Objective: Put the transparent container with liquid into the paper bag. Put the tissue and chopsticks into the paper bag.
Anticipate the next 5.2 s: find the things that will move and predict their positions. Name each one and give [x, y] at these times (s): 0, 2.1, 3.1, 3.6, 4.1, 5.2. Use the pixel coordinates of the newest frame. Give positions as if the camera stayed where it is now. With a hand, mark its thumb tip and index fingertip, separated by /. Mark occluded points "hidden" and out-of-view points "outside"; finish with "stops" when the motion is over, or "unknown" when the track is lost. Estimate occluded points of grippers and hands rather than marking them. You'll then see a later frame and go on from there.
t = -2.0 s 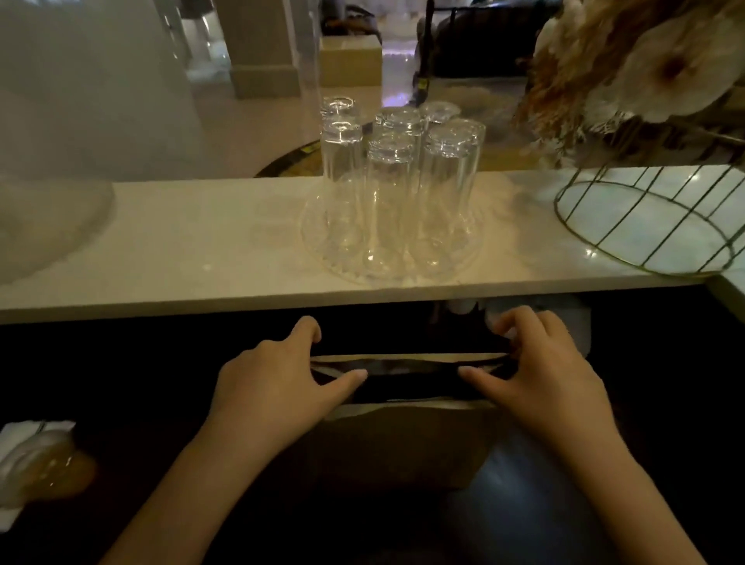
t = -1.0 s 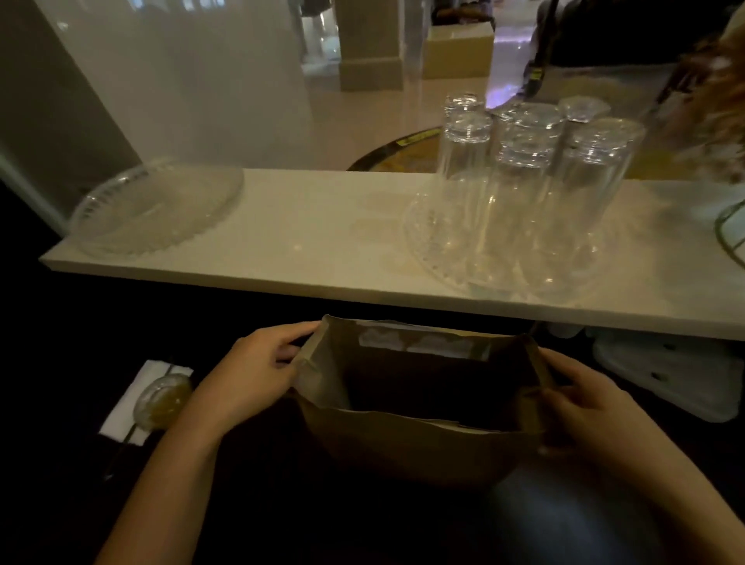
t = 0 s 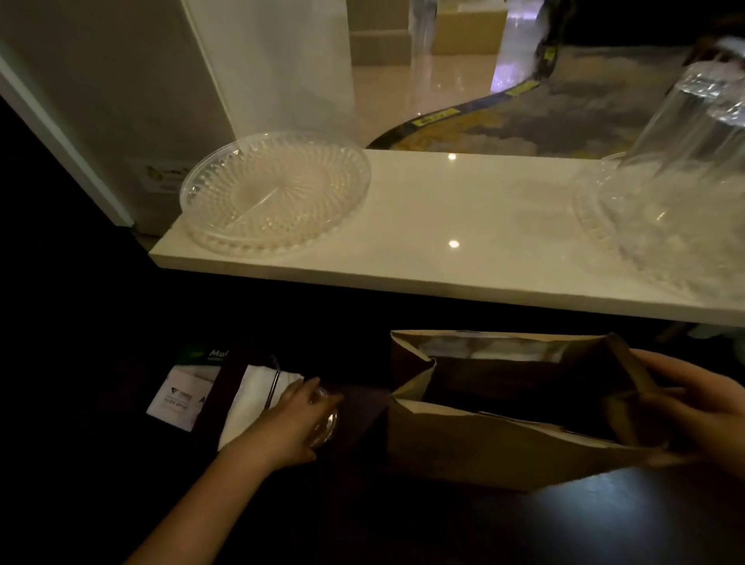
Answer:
brown paper bag: [512, 417] [494, 391] [416, 417] [421, 415] [431, 425] [420, 412]
white tissue and dark chopsticks: [257, 404] [257, 404] [265, 413] [211, 339] [509, 345] [428, 395]
left hand: [316, 455]/[342, 385] [458, 427]/[466, 418] [269, 424]/[226, 405] [212, 338]/[210, 339] [462, 355]/[478, 335] [257, 286]/[287, 269]
right hand: [697, 444]/[617, 363] [602, 384]/[577, 335] [570, 429]/[507, 350] [506, 396]/[504, 347] [533, 386]/[510, 372] [542, 381]/[525, 344]

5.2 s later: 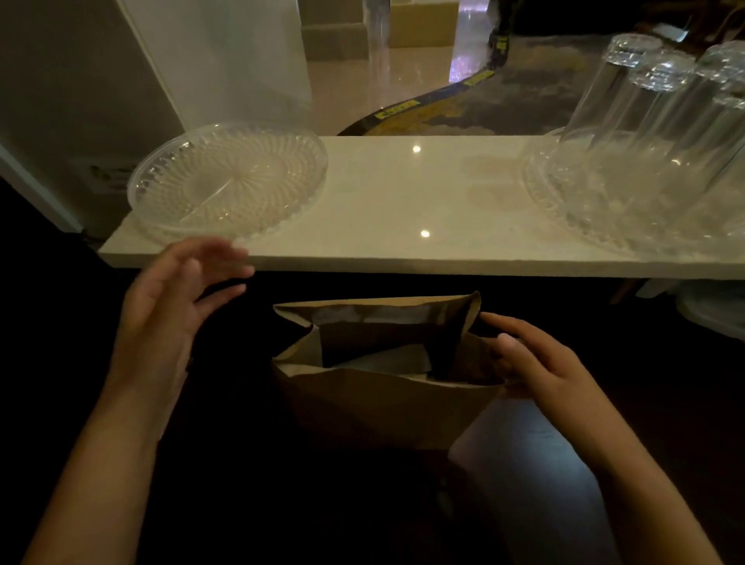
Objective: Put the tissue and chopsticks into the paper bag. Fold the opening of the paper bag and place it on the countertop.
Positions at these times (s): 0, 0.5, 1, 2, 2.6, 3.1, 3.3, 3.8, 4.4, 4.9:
brown paper bag: [384, 379] [382, 391] [381, 392] [379, 402] [381, 404] [375, 405] [378, 403] [385, 400] [389, 346] [414, 129]
left hand: [203, 260]/[238, 246] [321, 377]/[310, 354] [338, 383]/[325, 342] [318, 322]/[334, 327] [420, 337]/[424, 329] [309, 351]/[304, 347] [300, 354]/[301, 344] [316, 424]/[302, 367] [306, 363]/[291, 300] [296, 158]/[285, 69]
right hand: [494, 334]/[478, 304] [442, 380]/[453, 353] [418, 385]/[432, 343] [449, 340]/[446, 330] [443, 347]/[449, 354] [443, 344]/[445, 352] [460, 349]/[459, 350] [458, 413]/[453, 374] [475, 361]/[472, 315] [553, 145]/[558, 72]

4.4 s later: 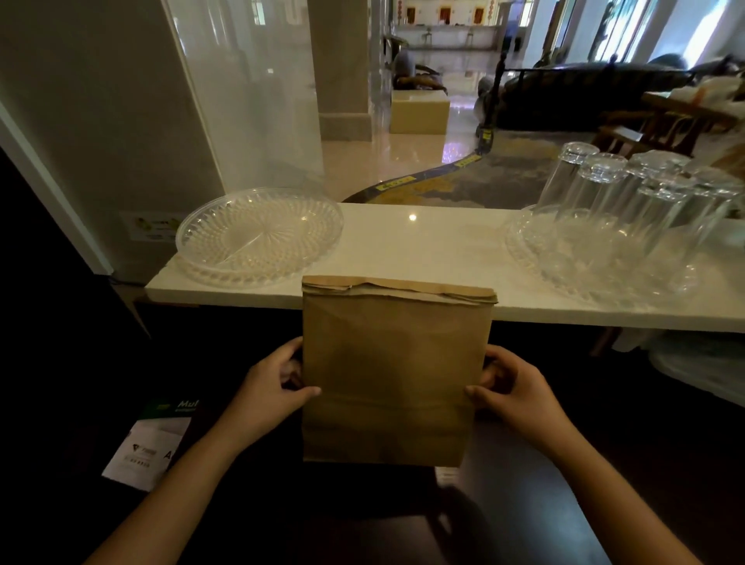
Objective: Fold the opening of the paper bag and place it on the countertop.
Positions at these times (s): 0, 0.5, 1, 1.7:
brown paper bag: [395, 373] [420, 200] [431, 158] [430, 184]
left hand: [321, 386]/[311, 331] [334, 216]/[331, 158] [367, 168]/[357, 126] [375, 189]/[363, 154]
right hand: [468, 388]/[465, 347] [517, 215]/[516, 170] [506, 163]/[504, 131] [498, 190]/[498, 163]

